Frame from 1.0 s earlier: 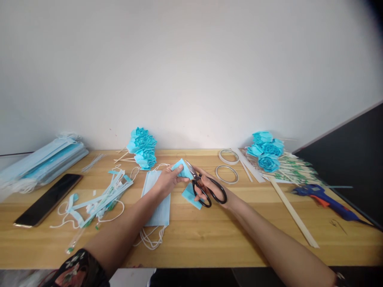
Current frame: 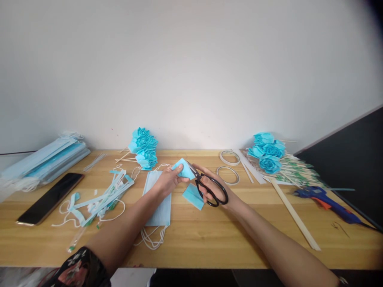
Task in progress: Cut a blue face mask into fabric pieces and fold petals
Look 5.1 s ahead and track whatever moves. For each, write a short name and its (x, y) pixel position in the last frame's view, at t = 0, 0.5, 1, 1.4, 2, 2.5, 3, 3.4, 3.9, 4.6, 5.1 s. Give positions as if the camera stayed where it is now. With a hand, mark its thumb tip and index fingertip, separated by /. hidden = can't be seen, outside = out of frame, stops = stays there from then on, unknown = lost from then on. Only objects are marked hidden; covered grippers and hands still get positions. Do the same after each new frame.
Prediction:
black-handled scissors: (204, 183) (205, 183) (205, 183) (203, 182) (205, 182) (205, 183) (204, 182) (204, 182) (210, 176) (240, 191) (246, 203)
right hand: (201, 176)/(193, 165) (206, 175)/(191, 166) (206, 176)/(191, 166) (204, 175)/(192, 165) (201, 176)/(194, 165) (206, 176)/(190, 167) (204, 176)/(191, 165) (201, 176)/(192, 165) (212, 169)/(197, 164) (240, 193)/(231, 180) (220, 187)/(216, 179)

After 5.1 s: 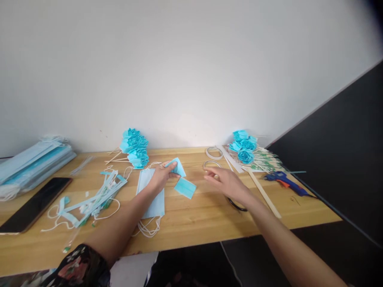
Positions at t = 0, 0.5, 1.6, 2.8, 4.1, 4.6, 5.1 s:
blue mask fabric piece: (177, 167) (176, 165) (183, 168) (183, 168) (184, 172) (181, 166) (180, 165)
right hand: (207, 177)/(203, 171) (181, 160)/(182, 166) (185, 160)/(189, 168) (184, 161)/(186, 165) (183, 162)/(184, 165) (184, 163)/(185, 164) (185, 160)/(186, 162)

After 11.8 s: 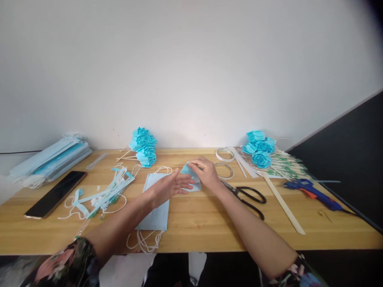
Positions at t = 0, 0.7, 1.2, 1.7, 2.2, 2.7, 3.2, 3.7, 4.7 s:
blue mask fabric piece: (189, 171) (184, 166) (184, 167) (176, 163) (178, 163) stops
left hand: (180, 168)/(193, 178) (182, 164)/(186, 162) (182, 165)/(186, 163) (177, 160)/(180, 160) (180, 164)/(181, 163) (178, 161)/(182, 162) (178, 165)/(178, 160) stops
right hand: (190, 164)/(187, 167) (192, 160)/(194, 169) (190, 162)/(195, 170) (195, 161)/(192, 155) (188, 165)/(188, 167) (189, 166)/(189, 168) (187, 168)/(187, 167) (187, 171)/(184, 170) (187, 169)/(187, 170)

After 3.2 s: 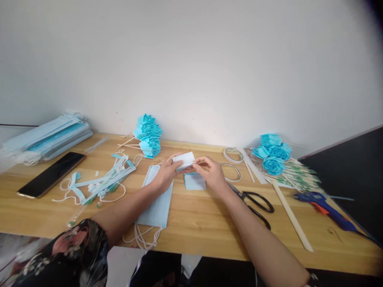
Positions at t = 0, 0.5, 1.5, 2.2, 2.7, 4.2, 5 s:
blue mask fabric piece: (184, 160) (184, 162) (185, 162) (187, 165) (196, 176) (191, 183) (191, 183)
thin white tape roll: (230, 172) (230, 172) (230, 172) (230, 172) (230, 172) (199, 163) (200, 165)
left hand: (185, 160)/(185, 155) (184, 161)/(186, 154) (187, 162)/(187, 153) (190, 166)/(187, 156) (194, 177)/(197, 161) (187, 161)/(190, 173) (190, 168)/(189, 177)
right hand: (194, 165)/(193, 164) (193, 168)/(190, 166) (193, 166)/(193, 167) (194, 164)/(194, 159) (221, 154)/(217, 156) (214, 158)/(210, 157) (213, 160)/(205, 159)

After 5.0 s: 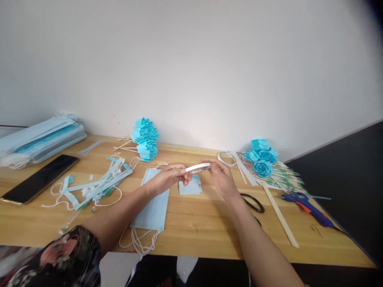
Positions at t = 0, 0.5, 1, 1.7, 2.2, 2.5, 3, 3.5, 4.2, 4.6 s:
black-handled scissors: (249, 203) (249, 203) (249, 203) (249, 203) (240, 204) (241, 199) (211, 191) (204, 182) stops
thin white tape roll: (197, 168) (196, 170) (197, 171) (195, 165) (193, 163) (192, 162) (188, 158) (190, 159) (195, 160) (195, 161)
left hand: (188, 171)/(187, 179) (189, 172)/(193, 179) (189, 172)/(189, 179) (183, 166)/(188, 176) (182, 164)/(187, 173) (182, 164)/(187, 173) (180, 161)/(187, 169) (183, 168)/(190, 176) (188, 172)/(193, 174) (187, 167)/(188, 174)
right hand: (209, 163)/(202, 162) (205, 169)/(200, 171) (205, 168)/(201, 168) (214, 165)/(209, 159) (244, 208)/(236, 196) (235, 197)/(232, 183) (217, 190)/(197, 190) (211, 183)/(191, 185) (214, 180)/(192, 181) (213, 183)/(192, 185)

